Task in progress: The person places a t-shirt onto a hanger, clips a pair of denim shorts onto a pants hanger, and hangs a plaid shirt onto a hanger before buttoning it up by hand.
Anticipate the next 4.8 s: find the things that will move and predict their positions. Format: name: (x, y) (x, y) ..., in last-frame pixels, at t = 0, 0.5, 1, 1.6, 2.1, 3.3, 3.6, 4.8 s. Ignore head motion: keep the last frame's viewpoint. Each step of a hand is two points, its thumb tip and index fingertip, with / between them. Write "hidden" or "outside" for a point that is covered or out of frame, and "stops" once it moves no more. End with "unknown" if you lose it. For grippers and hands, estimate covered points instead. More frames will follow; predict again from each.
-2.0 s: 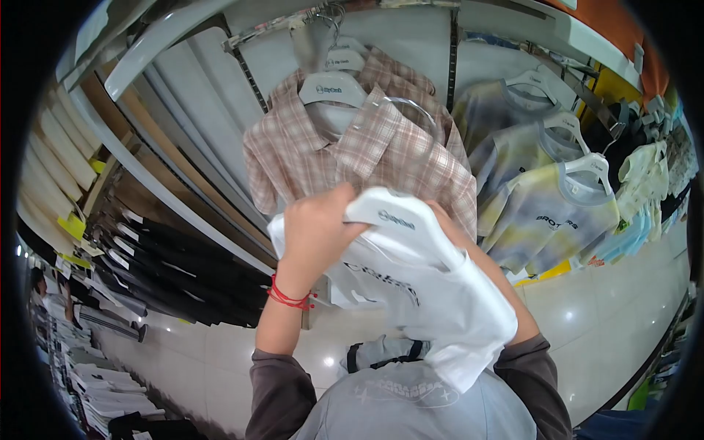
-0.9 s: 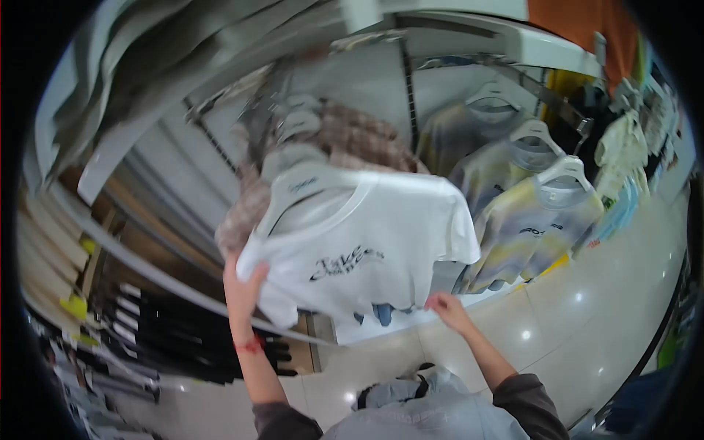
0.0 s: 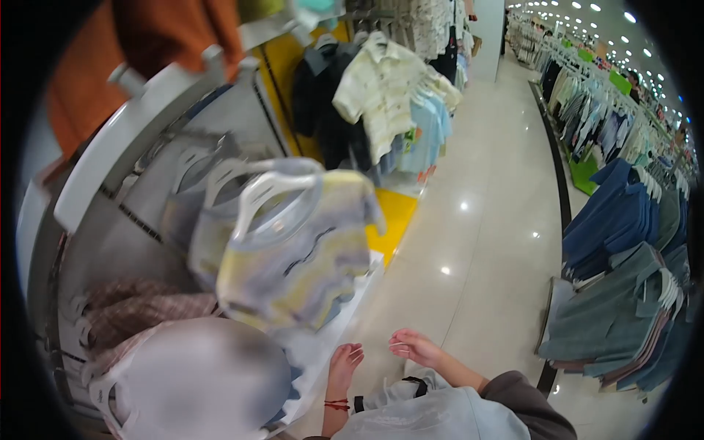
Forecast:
left hand: (347, 347)/(353, 346) (445, 257)/(450, 260) (440, 182)/(441, 184) (480, 120)/(481, 123) (487, 93)/(488, 95) (493, 61)/(494, 62) (488, 47)/(489, 49) (480, 37)/(479, 35)
right hand: (401, 335)/(395, 337) (499, 258)/(494, 258) (488, 185)/(487, 185) (529, 152)/(529, 151) (508, 89)/(508, 88) (514, 59)/(512, 58) (510, 53)/(507, 53) (476, 34)/(474, 34)

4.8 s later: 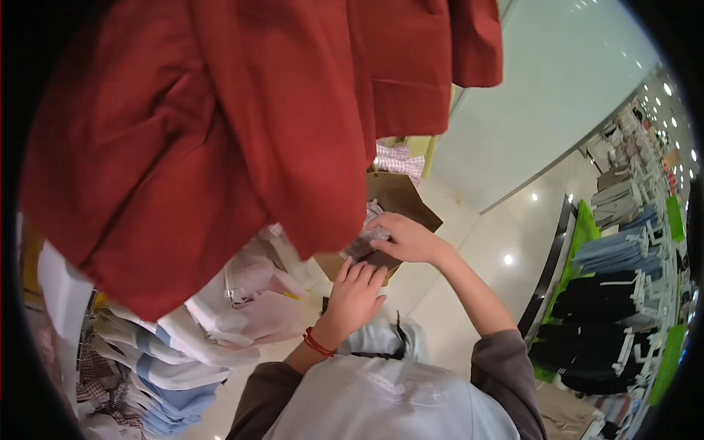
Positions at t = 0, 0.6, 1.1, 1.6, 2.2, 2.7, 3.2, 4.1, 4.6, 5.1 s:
pink plaid shirt: (368, 229) (390, 215) (399, 208) (387, 221) (422, 303) outside outside outside outside hidden
left hand: (383, 291)/(383, 275) (355, 284)/(357, 280) (369, 277)/(372, 266) (381, 263)/(376, 247) (413, 362)/(395, 325) outside outside outside outside unknown
right hand: (377, 243)/(371, 228) (367, 226)/(357, 221) (369, 227)/(356, 225) (417, 195)/(400, 194) (413, 263)/(399, 267) (370, 337)/(358, 343) outside outside outside outside

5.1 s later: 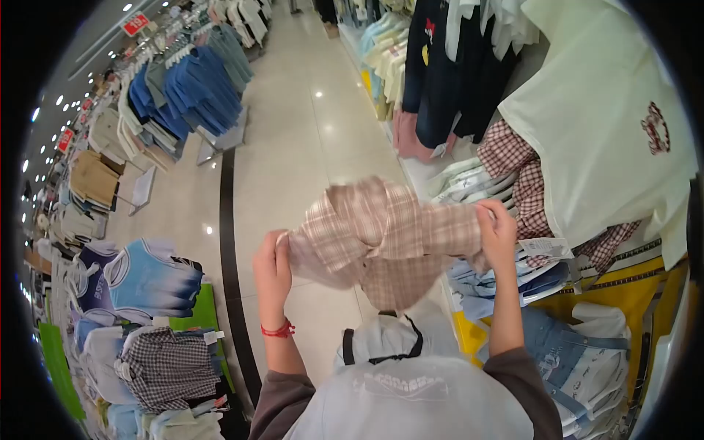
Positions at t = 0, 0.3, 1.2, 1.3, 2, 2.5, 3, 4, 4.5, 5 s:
pink plaid shirt: (383, 240) (365, 193) (302, 49) (298, 32) (311, 5) outside outside outside outside outside
left hand: (283, 240)/(288, 235) (300, 189)/(303, 187) (277, 64)/(273, 63) (284, 43)/(278, 39) (303, 14)/(304, 14) (305, 3)/(306, 2) outside outside outside outside
right hand: (476, 209)/(477, 206) (423, 189)/(423, 177) (323, 33)/(324, 33) (316, 19)/(317, 18) outside outside outside outside outside outside

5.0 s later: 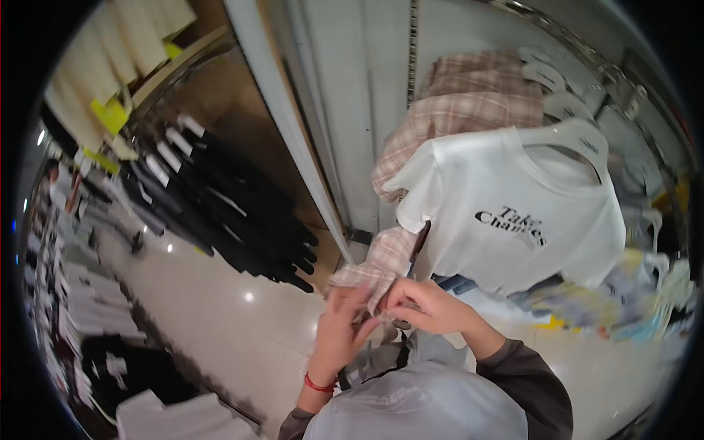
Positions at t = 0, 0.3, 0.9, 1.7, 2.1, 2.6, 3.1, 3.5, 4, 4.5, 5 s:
white printed t-shirt on a white hanger: (515, 211) (515, 211) (526, 218) (552, 233) stops
pink plaid shirt: (376, 273) (378, 300) (394, 209) (527, 140) (503, 145) (461, 133) (501, 126) (602, 159) (597, 166) (579, 177) (446, 115)
left hand: (378, 313)/(365, 290) (352, 273)/(351, 271) (449, 145)/(433, 141) (552, 174)/(552, 160) (488, 161)/(494, 130) (442, 148)/(441, 122) (482, 170)/(482, 139) (483, 155)/(477, 119) (435, 113)/(438, 94) (413, 96)/(410, 81) (434, 123)/(429, 108)
right hand: (395, 305)/(396, 300) (428, 318)/(432, 305) (609, 222)/(611, 193) (584, 180)/(575, 163) (587, 176)/(577, 157) (573, 166)/(561, 149) (581, 161)/(585, 146) (613, 172)/(608, 155) (599, 204)/(588, 179) (589, 198)/(587, 188) (556, 248)/(556, 232)

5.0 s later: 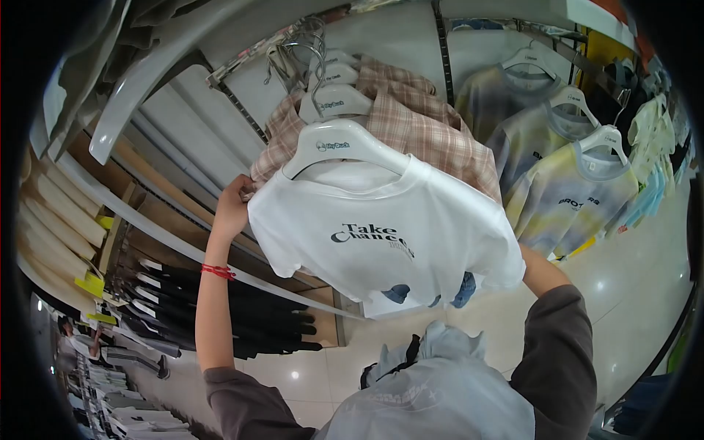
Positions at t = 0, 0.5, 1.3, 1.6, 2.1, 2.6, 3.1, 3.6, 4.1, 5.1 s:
pink plaid shirt: (253, 191) (348, 220) (477, 260) (483, 271) (505, 226) (493, 191) (465, 170) (461, 156) (453, 180) (435, 162)
left hand: (261, 197)/(253, 186) (295, 239)/(296, 218) (282, 237)/(279, 215) (278, 223)/(272, 200) (222, 167)/(230, 145) (207, 237)/(207, 207) (203, 265)/(187, 228) (153, 291)/(155, 264) (272, 305)/(265, 294) (295, 300)/(260, 276)
right hand: (449, 217)/(441, 201) (483, 224)/(481, 207) (510, 237)/(508, 226) (535, 248)/(533, 236) (547, 234)/(552, 215) (601, 281)/(596, 226) (495, 176)/(495, 161) (542, 150)/(541, 118) (471, 255)/(469, 218) (465, 200)/(466, 175)

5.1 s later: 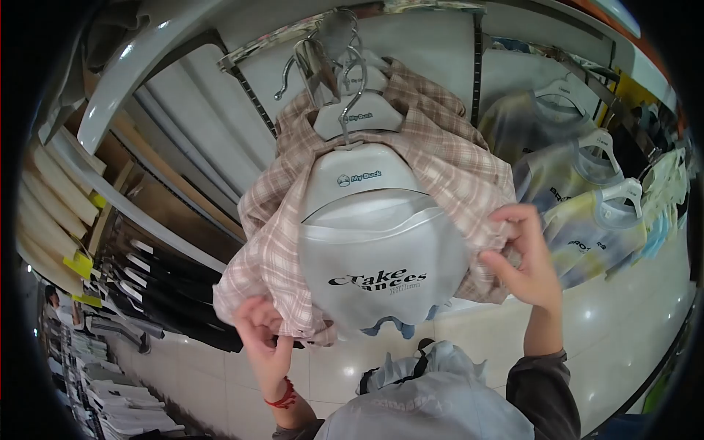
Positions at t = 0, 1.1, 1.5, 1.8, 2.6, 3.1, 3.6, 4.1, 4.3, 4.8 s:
pink plaid shirt: (462, 203) (471, 198) (465, 212) (472, 215) (492, 184) (456, 233) (475, 230) (434, 226) (425, 227) (399, 234)
left hand: (290, 324)/(255, 294) (249, 286)/(245, 271) (224, 295)/(223, 282) (269, 305)/(266, 294) (277, 237)/(248, 205) (246, 289)/(210, 238) (258, 249)/(240, 220) (271, 262)/(244, 246) (270, 269)/(244, 253) (269, 290)/(243, 270)
right hand: (487, 251)/(493, 223) (521, 218)/(510, 197) (527, 235)/(525, 238) (501, 249)/(503, 237) (516, 135)/(529, 129) (489, 295)/(498, 283) (488, 298)/(498, 291) (413, 277)/(412, 267) (390, 294)/(392, 290) (450, 314)/(445, 293)

